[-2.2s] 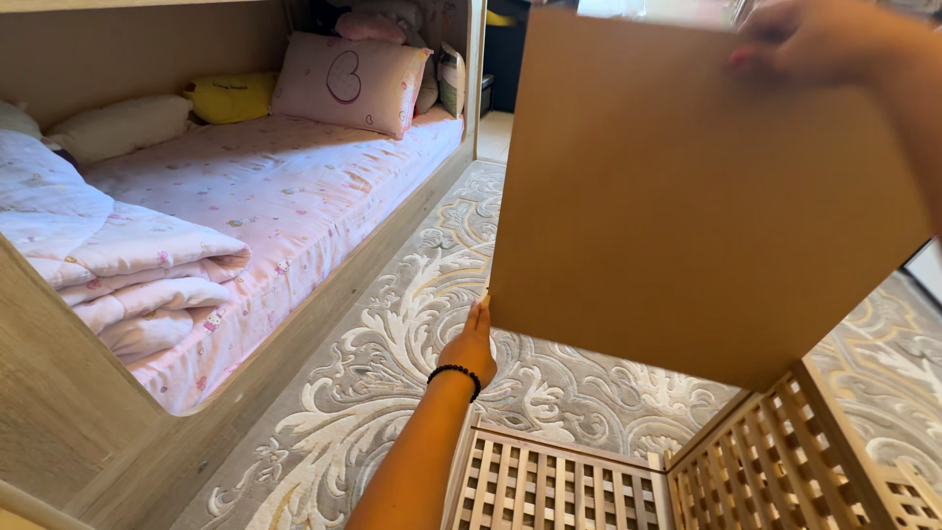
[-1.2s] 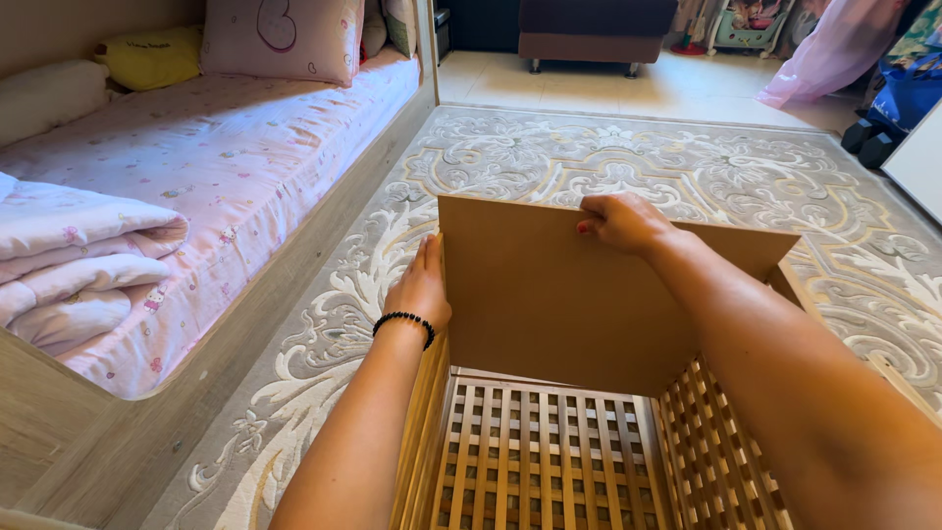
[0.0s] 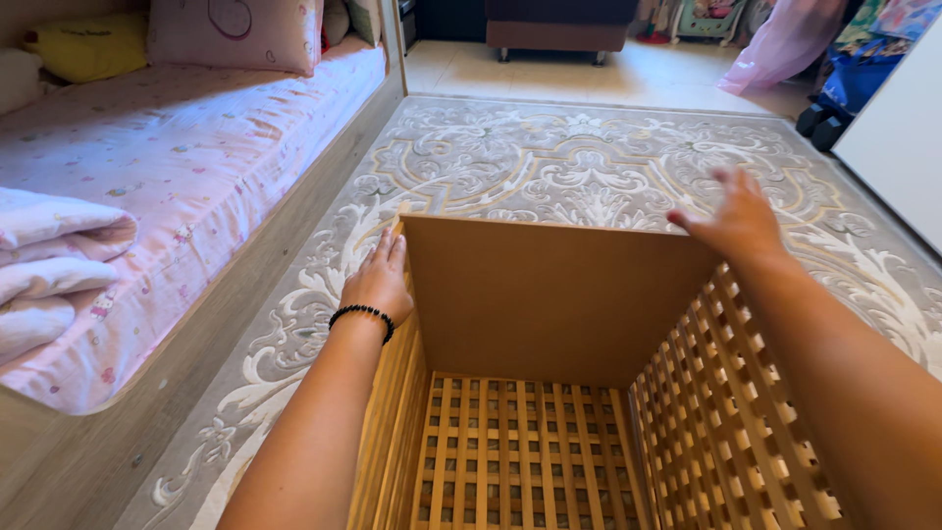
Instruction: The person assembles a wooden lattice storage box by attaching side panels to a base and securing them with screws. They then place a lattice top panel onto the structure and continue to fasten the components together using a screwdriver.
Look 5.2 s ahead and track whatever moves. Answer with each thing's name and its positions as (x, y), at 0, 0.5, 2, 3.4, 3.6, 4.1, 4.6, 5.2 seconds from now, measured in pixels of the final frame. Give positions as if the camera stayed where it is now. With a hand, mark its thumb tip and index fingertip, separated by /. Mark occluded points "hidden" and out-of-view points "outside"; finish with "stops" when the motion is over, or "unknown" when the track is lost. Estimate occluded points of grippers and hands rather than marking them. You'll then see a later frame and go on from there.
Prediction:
wooden lattice side panel: (390, 427) (426, 369) (426, 369) (418, 407) (410, 412) (391, 422) (398, 419) (390, 424)
wooden lattice side panel: (721, 412) (712, 401) (731, 406) (724, 415) (712, 413) (709, 408) (731, 431) (732, 415)
left hand: (397, 285)/(397, 232) (437, 279)/(426, 215) (589, 244)/(583, 219) (394, 254)/(395, 212) (395, 256)/(388, 202) (378, 280)/(361, 249) (380, 295)/(353, 251) (381, 295)/(355, 254)
right hand: (667, 220)/(712, 175) (705, 280)/(726, 239) (710, 281)/(725, 236) (714, 273)/(692, 216) (696, 278)/(689, 216) (713, 288)/(730, 243) (703, 295)/(720, 236) (719, 300)/(725, 254)

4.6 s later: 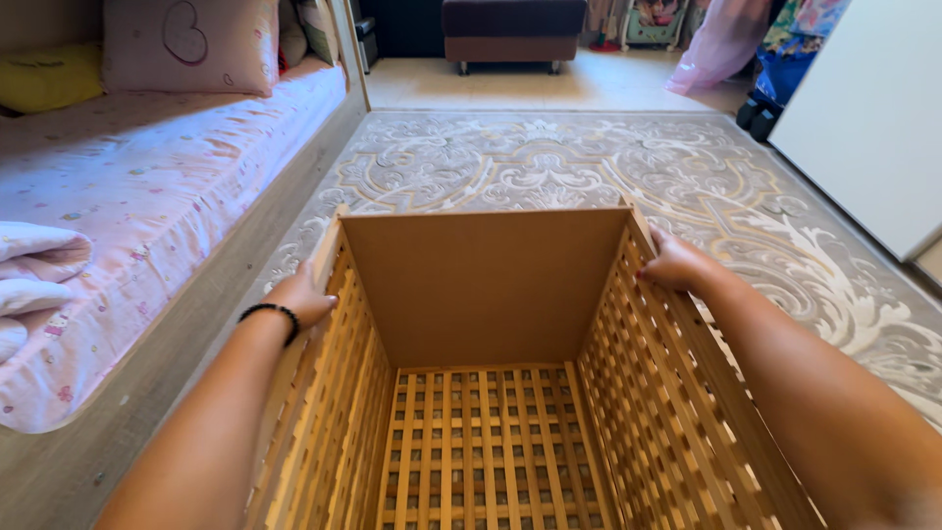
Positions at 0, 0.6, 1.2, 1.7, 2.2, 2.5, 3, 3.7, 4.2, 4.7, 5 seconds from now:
wooden lattice side panel: (331, 405) (329, 409) (323, 415) (331, 409) (323, 413) (326, 420) (321, 425) (336, 408) (326, 422) (332, 422) (332, 428)
wooden lattice side panel: (662, 397) (665, 383) (673, 398) (689, 407) (687, 427) (679, 420) (680, 415) (677, 425) (671, 415) (680, 421) (678, 426)
left hand: (332, 302)/(304, 261) (332, 301)/(306, 264) (314, 350)/(291, 302) (300, 352)/(295, 290) (299, 348)/(296, 293) (309, 344)/(299, 296) (311, 345)/(305, 301) (316, 342)/(298, 295) (311, 344)/(294, 295) (314, 345)/(275, 289) (355, 328)/(300, 261)
right hand: (638, 277)/(650, 221) (651, 280)/(656, 238) (673, 340)/(693, 289) (696, 365)/(694, 288) (716, 361)/(712, 292) (714, 363)/(712, 293) (700, 359)/(712, 309) (680, 355)/(690, 301) (688, 354)/(692, 305) (684, 347)/(705, 304) (671, 342)/(712, 267)

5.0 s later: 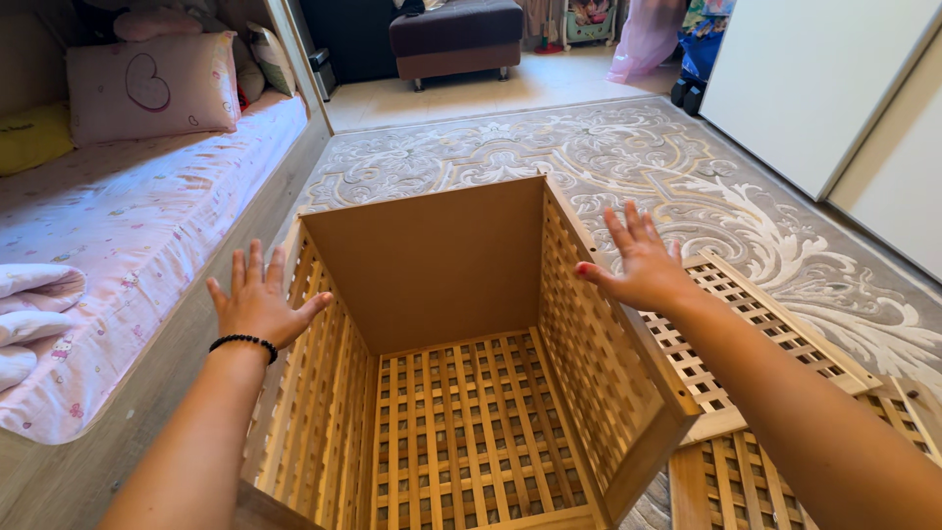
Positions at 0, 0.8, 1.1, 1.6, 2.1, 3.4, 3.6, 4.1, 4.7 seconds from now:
wooden lattice side panel: (316, 386) (314, 379) (315, 380) (316, 378) (314, 380) (291, 336) stops
wooden lattice side panel: (596, 339) (592, 338) (594, 337) (592, 335) (597, 336) (585, 336) (571, 323) (562, 328) (572, 337)
left hand: (326, 300)/(273, 250) (269, 346)/(239, 315) (271, 343)/(243, 315) (270, 341)/(240, 305) (269, 345)/(238, 311) (523, 247)/(497, 250) (563, 239)/(513, 231) (574, 263)/(549, 243) (592, 266)/(568, 247)
right hand: (580, 271)/(607, 210) (578, 315)/(597, 249) (602, 314)/(604, 251) (600, 311)/(601, 247) (612, 313)/(606, 247) (619, 295)/(604, 305) (633, 352)/(624, 360) (616, 506)/(604, 451) (588, 502)/(590, 470)

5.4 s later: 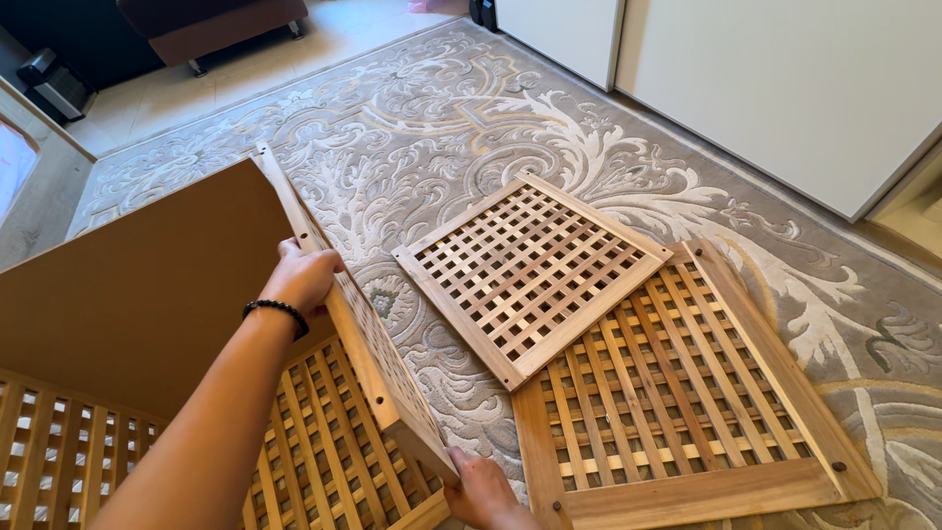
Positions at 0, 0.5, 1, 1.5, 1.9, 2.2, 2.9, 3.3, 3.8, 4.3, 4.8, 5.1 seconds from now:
wooden lattice side panel: (368, 331) (358, 332) (342, 337) (312, 333) (313, 321) (316, 303) outside stops
square lattice panel with corner holes: (530, 269) (530, 269) (530, 269) (530, 269) (530, 269) (524, 265) (521, 223) (609, 144) outside (113, 133) outside outside
left hand: (338, 263)/(294, 243) (333, 243)/(281, 237) (334, 249)/(286, 237) (319, 246)/(282, 217) (322, 248)/(305, 219) (324, 252)/(313, 224) (309, 238)/(290, 229) (275, 221)/(242, 209) (295, 136)/(333, 131) outside outside outside
right hand: (450, 486)/(448, 451) (447, 476)/(450, 436) (436, 463)/(445, 422) (453, 457)/(467, 418) (482, 411)/(509, 390) (535, 356)/(550, 371) (530, 283)/(532, 283) (621, 197)/(626, 187) (523, 91)/(523, 72) outside (390, 91)/(404, 107) (318, 121)/(328, 133)

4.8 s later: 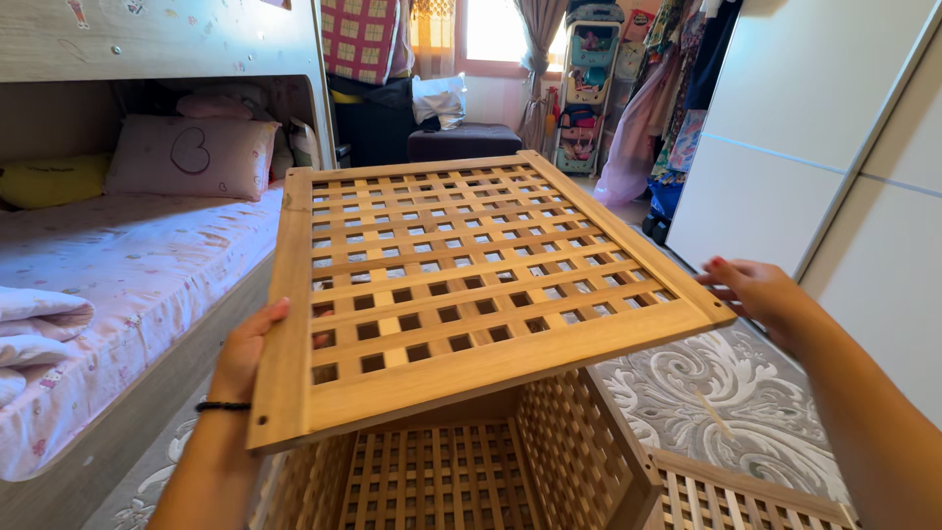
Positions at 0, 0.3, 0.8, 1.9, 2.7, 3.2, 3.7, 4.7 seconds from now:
square lattice panel with corner holes: (464, 265) (466, 275) (463, 290) (436, 337) (437, 344) (432, 343) (434, 341) (436, 358)
left hand: (280, 299)/(310, 296) (272, 306)/(303, 297) (278, 332)/(296, 310) (273, 316)/(283, 336) (281, 324)/(294, 336) (286, 328)/(298, 338) (284, 328)/(293, 346) (253, 353)/(258, 372)
right hand: (714, 261)/(701, 271) (652, 258)/(640, 266) (617, 294)/(632, 284) (591, 318)/(588, 323) (589, 330)/(586, 333) (590, 333)/(587, 335) (591, 331)/(588, 333) (588, 332)/(577, 335)

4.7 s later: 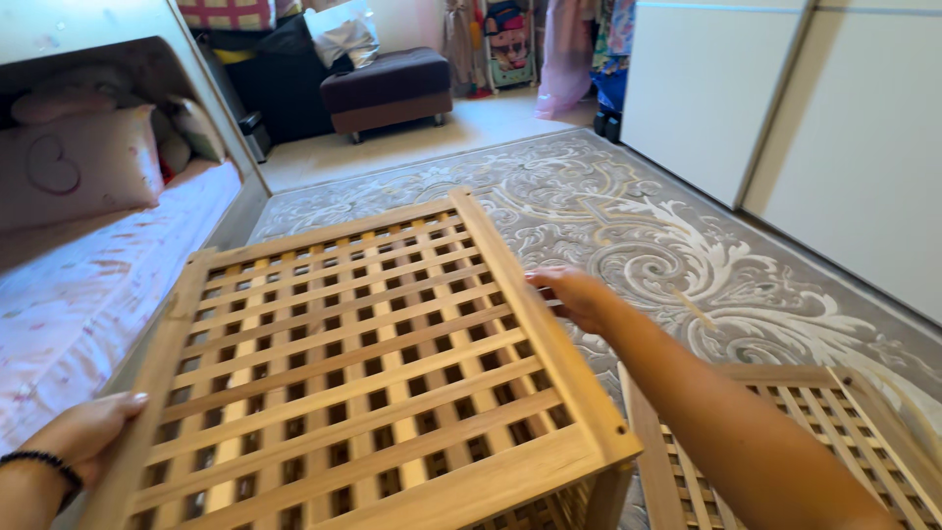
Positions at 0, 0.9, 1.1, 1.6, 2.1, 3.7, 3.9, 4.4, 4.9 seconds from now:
wooden lattice side panel: (596, 508) (569, 392) (565, 387) (567, 401) (570, 405) hidden hidden hidden hidden
square lattice panel with corner holes: (346, 361) (370, 310) (378, 315) (374, 319) (341, 328) (377, 334) (360, 339) (327, 360) (403, 333)
right hand: (529, 277)/(519, 281) (511, 292)/(499, 293) (514, 293)/(501, 293) (512, 295)/(501, 294) (515, 279)/(501, 293) unknown

